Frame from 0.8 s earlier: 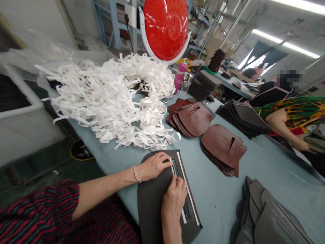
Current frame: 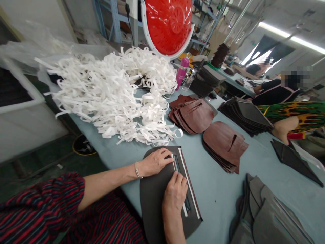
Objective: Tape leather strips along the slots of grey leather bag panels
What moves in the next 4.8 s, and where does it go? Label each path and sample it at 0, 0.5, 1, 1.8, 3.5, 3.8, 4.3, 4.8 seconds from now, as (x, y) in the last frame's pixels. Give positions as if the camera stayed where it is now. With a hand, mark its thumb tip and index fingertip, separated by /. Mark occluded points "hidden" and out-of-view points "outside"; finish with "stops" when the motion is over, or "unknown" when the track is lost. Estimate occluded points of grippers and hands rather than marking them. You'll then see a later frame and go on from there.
grey slotted leather panel: (166, 194) (166, 194) (166, 194) (166, 194) (178, 192) (191, 196) (176, 184) (176, 184)
white tape strip: (179, 185) (176, 181) (174, 180) (175, 183) (186, 188) (189, 200) (169, 192) (169, 192)
curled white tape strip: hidden hidden hidden hidden hidden hidden (175, 132) (177, 140)
left hand: (166, 162)/(174, 160) (167, 162)/(176, 161) (168, 162)/(176, 161) (171, 175)/(179, 165) (173, 194)/(180, 177) (183, 173)/(187, 173) (175, 158)/(181, 159) (165, 139)/(169, 138)
right hand: (176, 181)/(176, 174) (185, 226)/(183, 211) (188, 229)/(185, 218) (186, 226)/(185, 206) unknown

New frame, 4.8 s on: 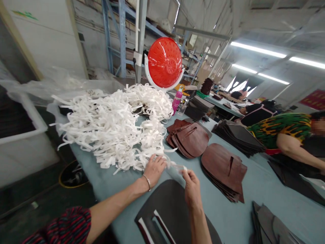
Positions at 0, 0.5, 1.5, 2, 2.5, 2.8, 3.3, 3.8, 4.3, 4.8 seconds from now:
curled white tape strip: (176, 166) (228, 225) (177, 154) (182, 154) stops
white tape strip: hidden hidden hidden hidden (158, 162) (205, 168) (184, 213) (188, 225) outside outside
left hand: (164, 165)/(168, 164) (165, 161)/(164, 161) (152, 184)/(151, 187) (149, 170)/(154, 158) (149, 170)/(152, 161) (146, 164)/(150, 159) (180, 199)/(176, 203) (193, 216)/(195, 208) (170, 231)/(169, 242) (153, 218)/(151, 222)
right hand: (185, 169)/(183, 172) (243, 224)/(239, 228) (175, 156)/(176, 153) (155, 168)/(155, 167) (161, 161)/(160, 164) (204, 183)/(204, 189) (209, 220)/(206, 227) (196, 233)/(193, 236) outside outside

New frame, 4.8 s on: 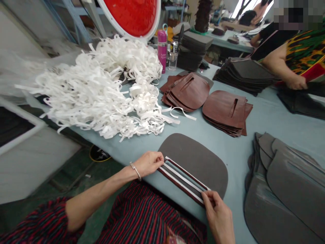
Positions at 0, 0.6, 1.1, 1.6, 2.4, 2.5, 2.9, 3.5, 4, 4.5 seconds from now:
grey slotted leather panel: (192, 167) (192, 167) (192, 167) (192, 167) (192, 167) (192, 167) (192, 167) (194, 154) (194, 159) (195, 159)
white tape strip: (187, 173) (187, 173) (187, 173) (187, 173) (187, 173) (187, 173) (187, 173) (187, 157) (188, 158) (188, 161)
white tape strip: (183, 179) (185, 171) (185, 170) (185, 170) (187, 170) (187, 171) (186, 171) (182, 160) stops
left hand: (163, 161)/(163, 164) (163, 154)/(163, 156) (164, 153)/(163, 155) (163, 154)/(163, 155) (160, 166)/(174, 161) (160, 168)/(175, 163) (167, 173)/(176, 164) (174, 159)/(179, 154) (172, 154)/(171, 148) (171, 154)/(170, 149)
right hand: (204, 192)/(204, 197) (207, 188)/(207, 192) (207, 187)/(207, 192) (207, 186)/(207, 192) (210, 189)/(210, 195) (210, 189)/(210, 196) (210, 190)/(210, 195) (196, 176)/(192, 175) (196, 171)/(195, 176) (180, 155)/(178, 156)

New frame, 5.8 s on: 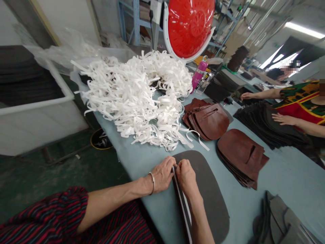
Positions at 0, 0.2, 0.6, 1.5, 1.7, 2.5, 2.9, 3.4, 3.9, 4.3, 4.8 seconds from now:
left hand: (171, 175)/(177, 168) (171, 174)/(177, 168) (171, 174)/(177, 168) (178, 172)/(180, 168) (180, 167)/(179, 169) (179, 166)/(179, 167) (179, 166)/(179, 167) (177, 162)/(180, 164) (172, 174)/(179, 172) stops
right hand: (180, 166)/(179, 168) (182, 166)/(181, 169) (179, 165)/(177, 166) (183, 166)/(183, 168) (188, 178)/(185, 177) (185, 194)/(181, 192) (185, 194)/(181, 192) (188, 193)/(186, 192) (189, 188)/(186, 191) (187, 183)/(185, 187) (184, 177)/(182, 180)

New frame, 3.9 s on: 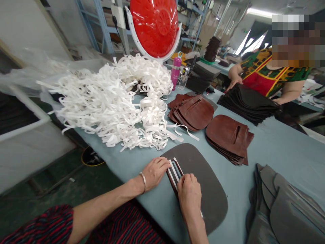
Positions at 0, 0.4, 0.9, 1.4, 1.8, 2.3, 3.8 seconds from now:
white tape strip: (181, 185) (181, 186) (180, 186) (179, 192) (179, 193) (181, 184) (180, 184)
left hand: (165, 170)/(172, 166) (165, 169)/(172, 166) (164, 169)/(171, 166) (165, 170)/(173, 164) (164, 170)/(173, 163) (164, 164)/(172, 157) (164, 164)/(170, 161)
right hand: (184, 179)/(182, 182) (182, 175)/(180, 179) (177, 170)/(177, 174) (176, 189)/(174, 178) (188, 223)/(185, 214) (173, 167)/(171, 160) (194, 222)/(191, 212)

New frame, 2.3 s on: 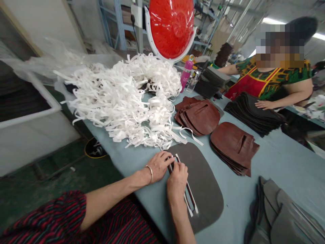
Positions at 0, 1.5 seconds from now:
right hand: (176, 169)/(174, 162) (192, 228)/(190, 218)

